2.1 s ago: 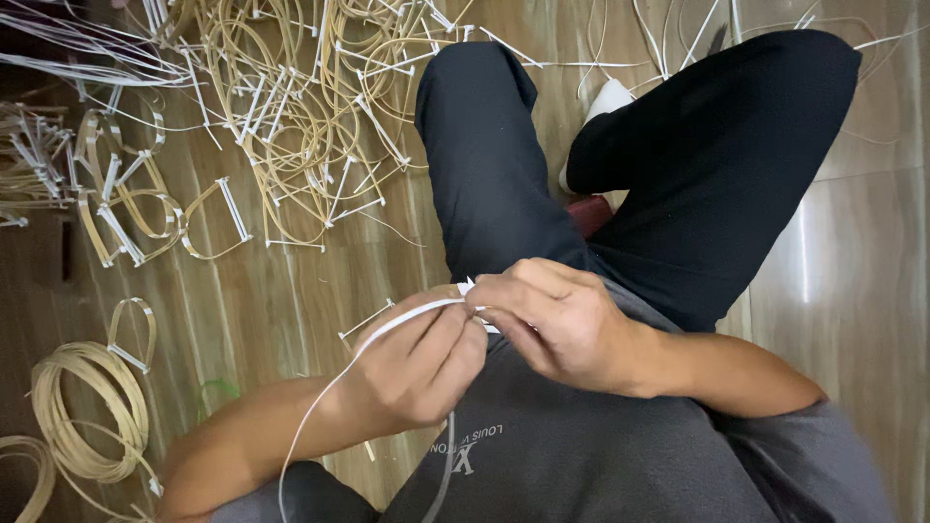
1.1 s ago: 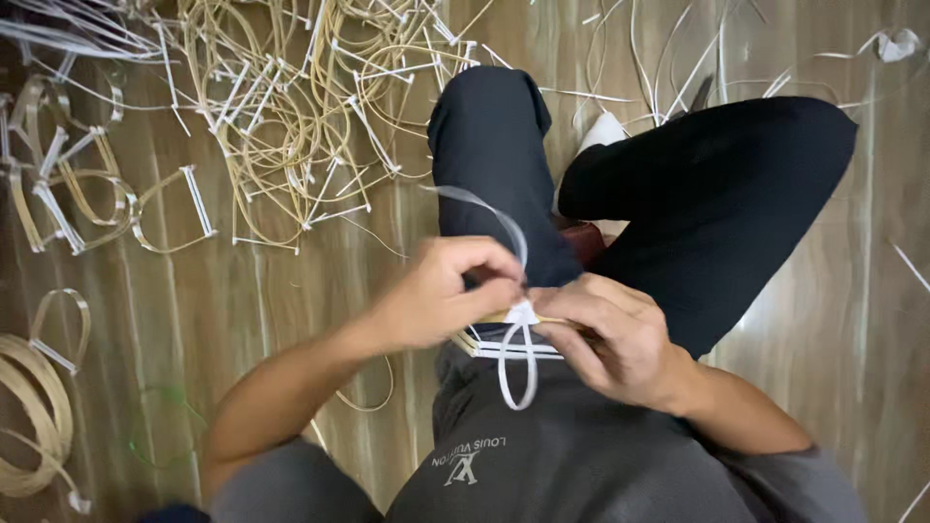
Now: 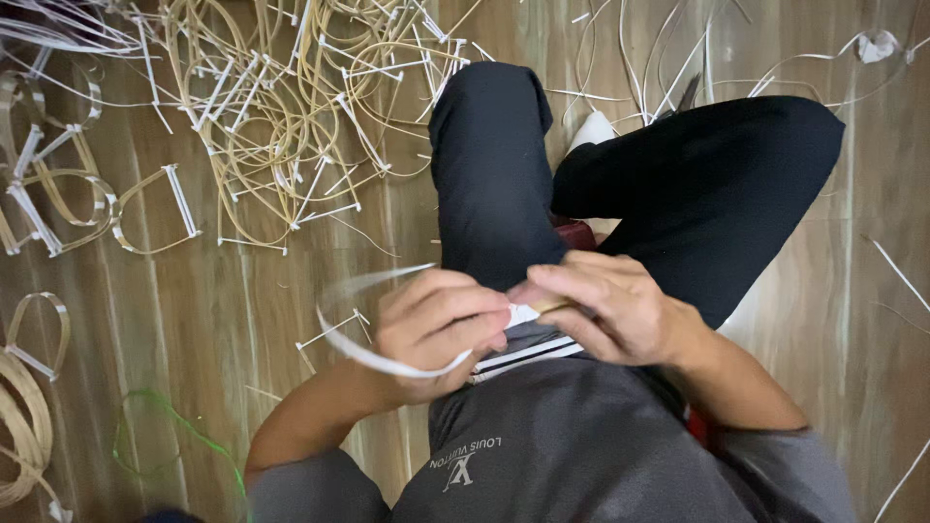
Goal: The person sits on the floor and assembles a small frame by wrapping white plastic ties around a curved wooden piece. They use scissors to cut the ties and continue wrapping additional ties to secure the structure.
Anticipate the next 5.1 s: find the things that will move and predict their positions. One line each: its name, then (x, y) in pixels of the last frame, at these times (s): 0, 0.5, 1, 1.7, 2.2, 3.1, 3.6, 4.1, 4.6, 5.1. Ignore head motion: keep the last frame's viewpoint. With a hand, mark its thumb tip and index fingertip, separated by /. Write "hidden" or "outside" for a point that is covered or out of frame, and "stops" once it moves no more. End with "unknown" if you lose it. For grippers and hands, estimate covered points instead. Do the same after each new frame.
curved wooden frame with white crossbars: (523, 323) (519, 298) (527, 264) (513, 261) (349, 317) (378, 365) (381, 366) (391, 364) (393, 369) (397, 369)
white plastic tie: (371, 359) (376, 396) (412, 393) (456, 370) (516, 375) (438, 423) (298, 405) (452, 340) (452, 331) (401, 346)
left hand: (506, 335)/(501, 319) (494, 321)/(494, 315) (493, 312)/(487, 305) (435, 238)/(436, 229) (473, 267)/(485, 241) (489, 356)/(491, 345) (178, 402)/(179, 400) (502, 343)/(500, 330) (502, 328)/(497, 323) (499, 321)/(488, 328)
right hand: (541, 313)/(537, 273) (531, 281)/(513, 267) (499, 298)/(496, 284) (498, 328)/(499, 323) (506, 275)/(488, 241) (497, 324)/(476, 315) (507, 318)/(485, 308) (516, 314)/(492, 306) stops

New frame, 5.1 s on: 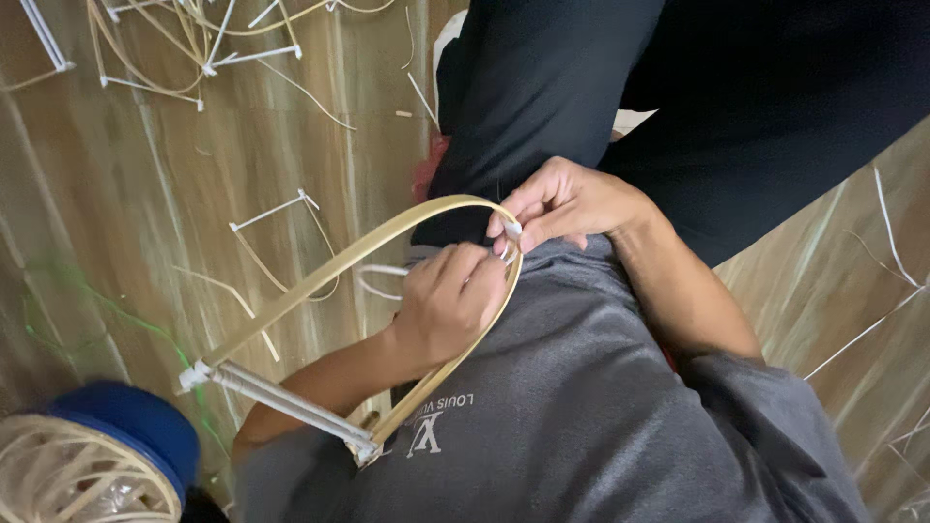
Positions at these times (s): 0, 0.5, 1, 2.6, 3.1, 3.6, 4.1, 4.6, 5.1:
curved wooden frame with white crossbars: (375, 291) (378, 287) (384, 289) (390, 287) (434, 285) (277, 116) (386, 98) (418, 159) (544, 106)
white plastic tie: (385, 276) (495, 259) (482, 279) (404, 200) (432, 198) (418, 227) (396, 271) (469, 321) (568, 278)
left hand: (513, 254)/(499, 264) (515, 247)/(506, 251) (484, 213)/(479, 200) (467, 206)/(467, 205) (431, 196)/(442, 197) (379, 159)/(371, 148) (465, 169)/(455, 153) (492, 284)/(493, 273) (636, 218)/(642, 185)
right hand: (524, 240)/(498, 226) (521, 237)/(494, 223) (518, 234)/(487, 220) (501, 243)/(472, 231) (536, 251)/(506, 226) unknown

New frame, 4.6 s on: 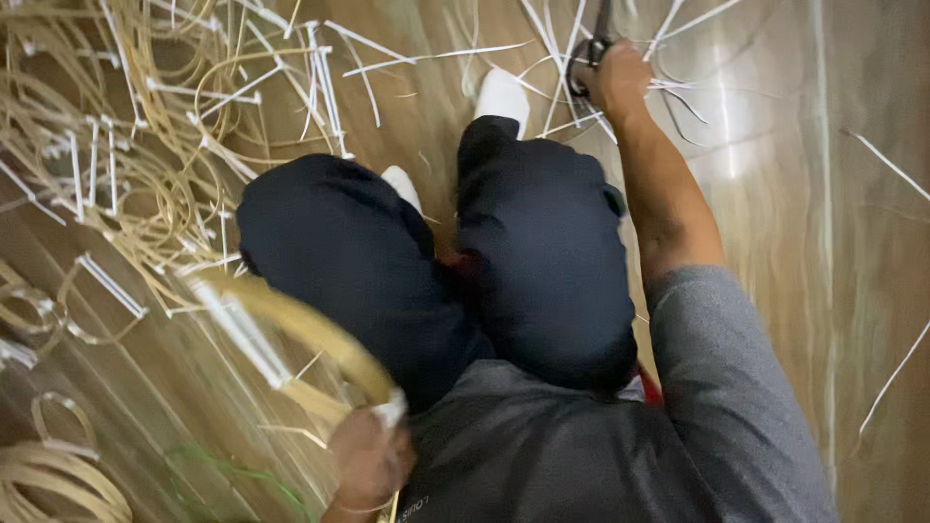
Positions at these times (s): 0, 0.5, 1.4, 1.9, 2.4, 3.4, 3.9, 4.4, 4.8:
curved wooden frame with white crossbars: (305, 346) (356, 295) (333, 328) (339, 330) (334, 343) (316, 367) (326, 311) (326, 468) (363, 399)
white plastic tie: (389, 472) (426, 442) (421, 443) (425, 436) (382, 434) (471, 362) (517, 430) outside (321, 456)
black scissors: (594, 49) (750, 85) (538, 404) (534, 386) (684, 202) hidden hidden hidden hidden
left hand: (410, 422)/(407, 413) (490, 349)/(469, 331) (469, 356)/(461, 362) (472, 358)/(466, 365) (451, 395)/(441, 399) (456, 433)/(451, 434) (459, 345)/(444, 331) outside (350, 466)/(368, 445)
right hand: (579, 73)/(617, 56) (721, 109)/(733, 98) (523, 427)/(543, 421) (529, 392)/(545, 406) (682, 204)/(667, 194) (476, 470)/(456, 446) (573, 522)/(550, 474) outside (364, 475)/(344, 449)

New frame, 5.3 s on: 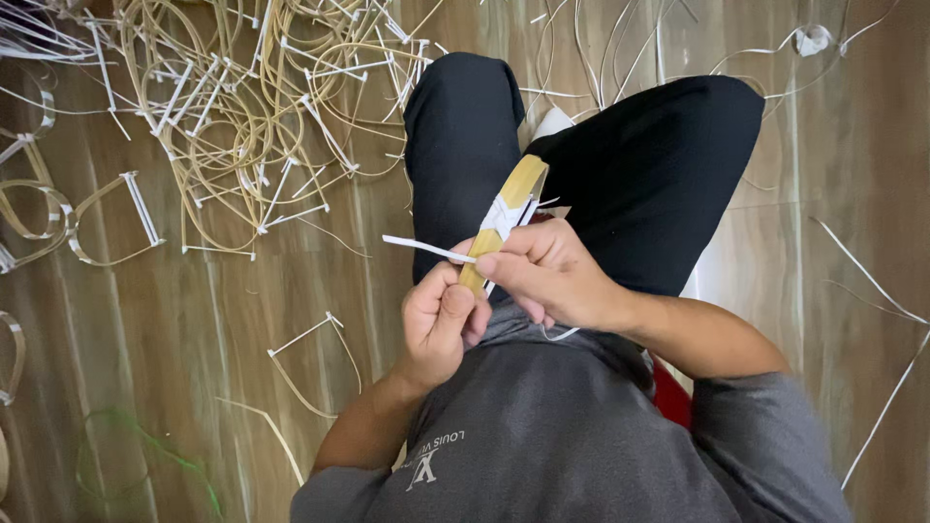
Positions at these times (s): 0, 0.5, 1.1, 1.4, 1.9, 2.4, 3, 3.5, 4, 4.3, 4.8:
curved wooden frame with white crossbars: (503, 221) (466, 190) (466, 173) (467, 174) (491, 185) (505, 189) (537, 196) (541, 206) (615, 268) (572, 231) (637, 210)
white plastic tie: (450, 254) (533, 305) (536, 259) (529, 265) (513, 282) (505, 281) (508, 284) (527, 263) (516, 258) (488, 245) (444, 242)
left hand: (460, 288)/(478, 295) (431, 279)/(433, 280) (438, 267)/(436, 271) (442, 266)/(436, 271) (472, 276)/(469, 269) (484, 272)/(476, 274) (487, 272)/(491, 289) (473, 267)/(479, 297) (525, 291)/(545, 306) (522, 271)/(536, 275) (549, 254)/(552, 256)
right hand: (492, 262)/(463, 261) (597, 297)/(567, 301) (590, 261)/(570, 261) (579, 275)/(562, 264) (529, 300)/(523, 285) (528, 297)/(527, 286) (534, 301)/(527, 284) (542, 266)/(528, 254) (498, 225)/(487, 220) (541, 303)/(533, 253) (534, 326)/(522, 306)

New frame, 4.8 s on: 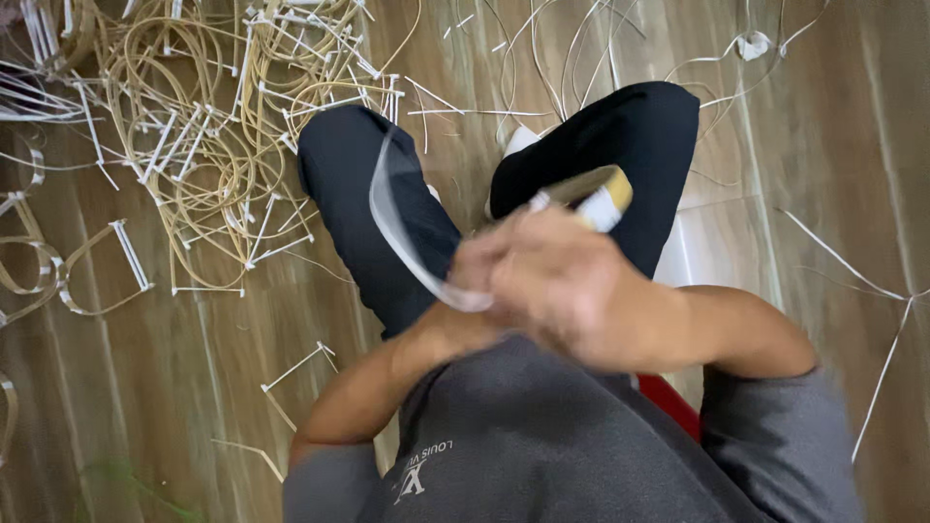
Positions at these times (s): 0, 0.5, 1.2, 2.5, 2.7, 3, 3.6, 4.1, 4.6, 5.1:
curved wooden frame with white crossbars: (581, 206) (497, 177) (309, 130) (477, 189) (487, 172) (488, 144) (427, 167) (493, 188) (565, 254) (519, 204)
white plastic tie: (400, 240) (396, 365) (373, 149) (441, 240) (468, 244) (379, 206) (528, 246) (491, 256) (490, 248) (398, 258)
left hand: (509, 255)/(512, 256) (452, 219)/(459, 245) (239, 218)/(255, 244) (485, 264)/(494, 254) (522, 266)/(527, 248) (505, 220)/(505, 219) (373, 207)/(383, 234) (473, 246)/(461, 264) (494, 288)/(501, 306) (498, 265)/(510, 268)
right hand: (488, 308)/(473, 289) (501, 306)/(476, 284) (611, 344)/(579, 259) (506, 270)/(497, 218) (525, 273)/(521, 208) (528, 285)/(520, 265) (629, 275)/(604, 240) (488, 286)/(485, 261) (475, 229)/(474, 227) (518, 271)/(506, 225)

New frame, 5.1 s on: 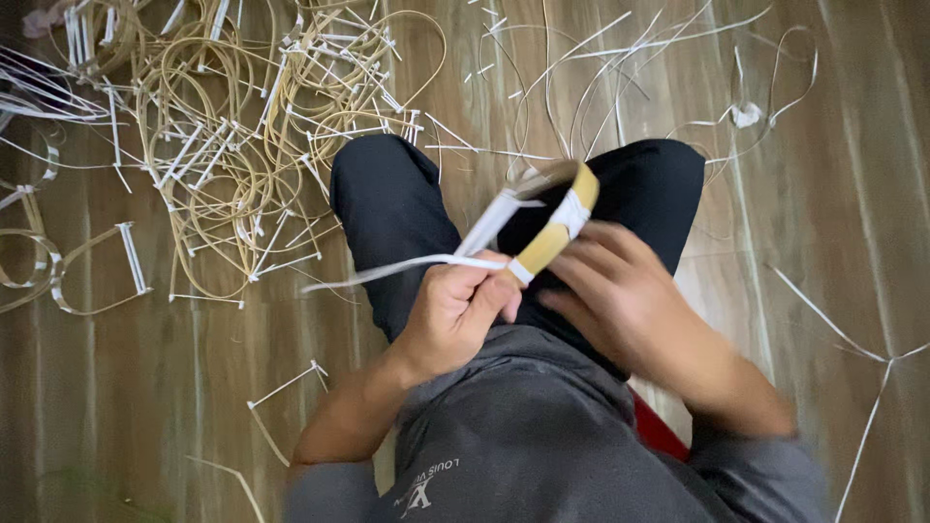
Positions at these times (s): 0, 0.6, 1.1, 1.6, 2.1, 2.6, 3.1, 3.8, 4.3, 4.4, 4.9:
curved wooden frame with white crossbars: (538, 221) (474, 191) (516, 201) (509, 208) (557, 257) (539, 237) (520, 183) (458, 271) (338, 366) (308, 391) (422, 387)
white plastic tie: (414, 264) (541, 281) (511, 277) (510, 281) (509, 267) (447, 233) (475, 338) (463, 289) (352, 252) (400, 244) (509, 290)
left hand: (512, 279)/(523, 283) (420, 208)/(442, 219) (472, 247)/(477, 265) (482, 266)/(476, 278) (501, 297)/(509, 310) (492, 283)/(508, 291) (488, 241)/(503, 248) (434, 310)/(426, 303) (286, 281)/(304, 273) (325, 272)/(348, 265) (451, 271)/(440, 227)
right hand: (534, 286)/(527, 241) (561, 293)/(534, 271) (543, 302)/(557, 239) (517, 300)/(513, 277) (505, 251)/(499, 249) (500, 254)/(498, 225) (534, 307)/(512, 282) (476, 310)/(467, 297) (593, 256)/(576, 228) (567, 216)/(548, 198) (478, 267)/(459, 246)

